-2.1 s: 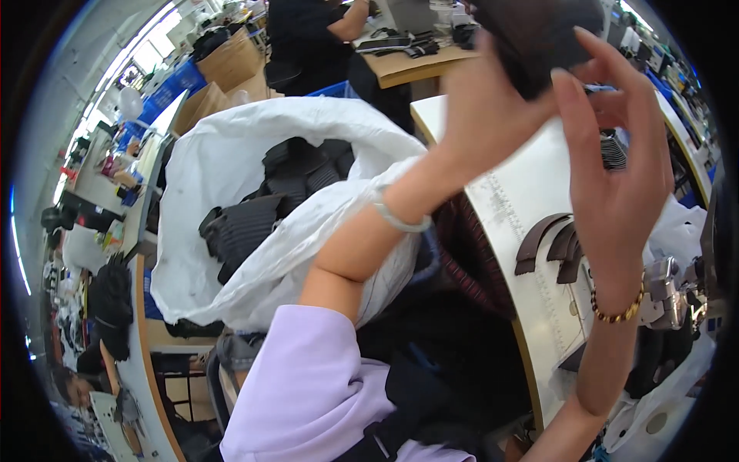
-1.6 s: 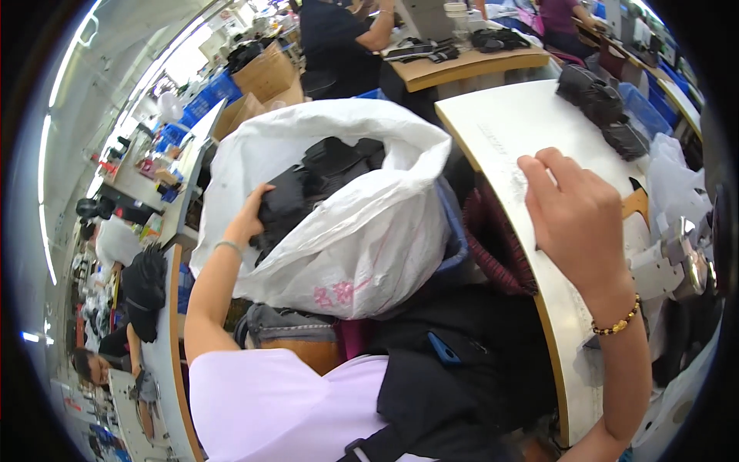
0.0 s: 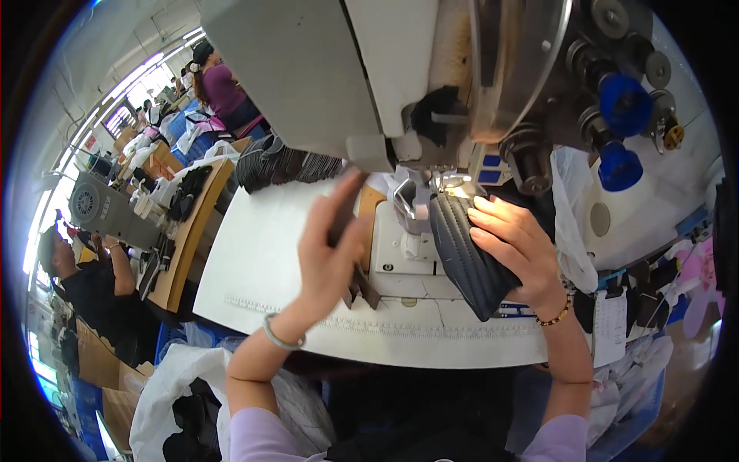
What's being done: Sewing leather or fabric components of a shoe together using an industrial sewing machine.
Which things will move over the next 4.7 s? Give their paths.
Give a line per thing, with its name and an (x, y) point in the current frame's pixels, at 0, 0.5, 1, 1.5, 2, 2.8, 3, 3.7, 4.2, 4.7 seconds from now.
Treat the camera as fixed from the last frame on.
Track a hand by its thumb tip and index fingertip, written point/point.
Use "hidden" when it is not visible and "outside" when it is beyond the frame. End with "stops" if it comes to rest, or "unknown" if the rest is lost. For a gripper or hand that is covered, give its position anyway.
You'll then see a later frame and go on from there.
curved brown leather strip: (344, 206) (406, 269) (434, 270) (447, 267) (454, 266) (451, 262) (424, 235) (451, 268) (450, 251) (448, 262)
black quilted shoe panel: (469, 252) (467, 249) (476, 253) (480, 249) (484, 249) (484, 249) (476, 246) (470, 228) (463, 217) (461, 228)
left hand: (358, 219)/(340, 175) (385, 241)/(410, 222) (417, 252)/(437, 231) (409, 243)/(439, 218) (412, 246)/(443, 215) (416, 240)/(440, 211) (404, 234)/(422, 205) (413, 259)/(438, 235) (415, 246)/(442, 218) (415, 262)/(439, 236)
right hand: (471, 271)/(475, 232) (475, 265)/(460, 234) (479, 259)/(462, 240) (472, 262)/(466, 227) (470, 261)/(469, 229) (475, 261)/(477, 230) (470, 268)/(467, 266) (462, 265)/(467, 260) (456, 265)/(463, 243) (463, 260)/(461, 247)

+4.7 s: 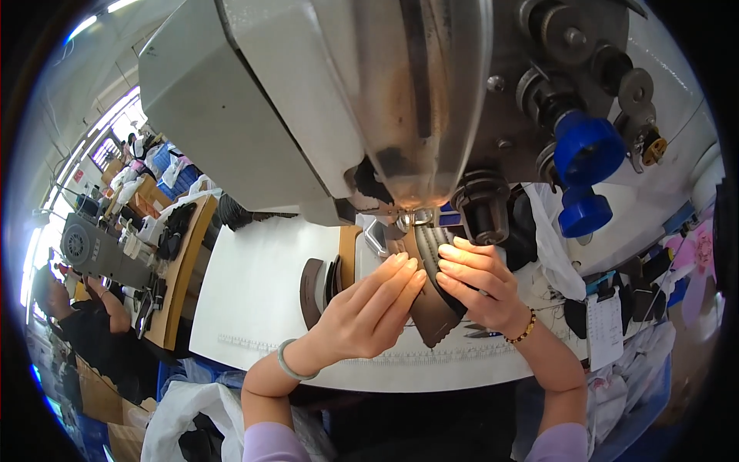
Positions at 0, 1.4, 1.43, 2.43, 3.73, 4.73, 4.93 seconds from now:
curved brown leather strip: (424, 296) (418, 272) (419, 272) (414, 269) (408, 242) (396, 227) hidden
black quilted shoe panel: (436, 259) (435, 244) (436, 244) (436, 246) (460, 246) (469, 241) (481, 231)
left hand: (393, 297)/(414, 270) (385, 275)/(411, 247) (384, 274)/(411, 246) (392, 276)/(411, 251) (417, 284)/(424, 275) (403, 256)/(409, 245) (404, 251)/(405, 239)
right hand: (442, 289)/(437, 278) (442, 271)/(429, 257) (442, 269)/(428, 255) (446, 261)/(431, 250) (454, 279)/(464, 224) (451, 250)/(472, 225) (453, 233)/(466, 214)

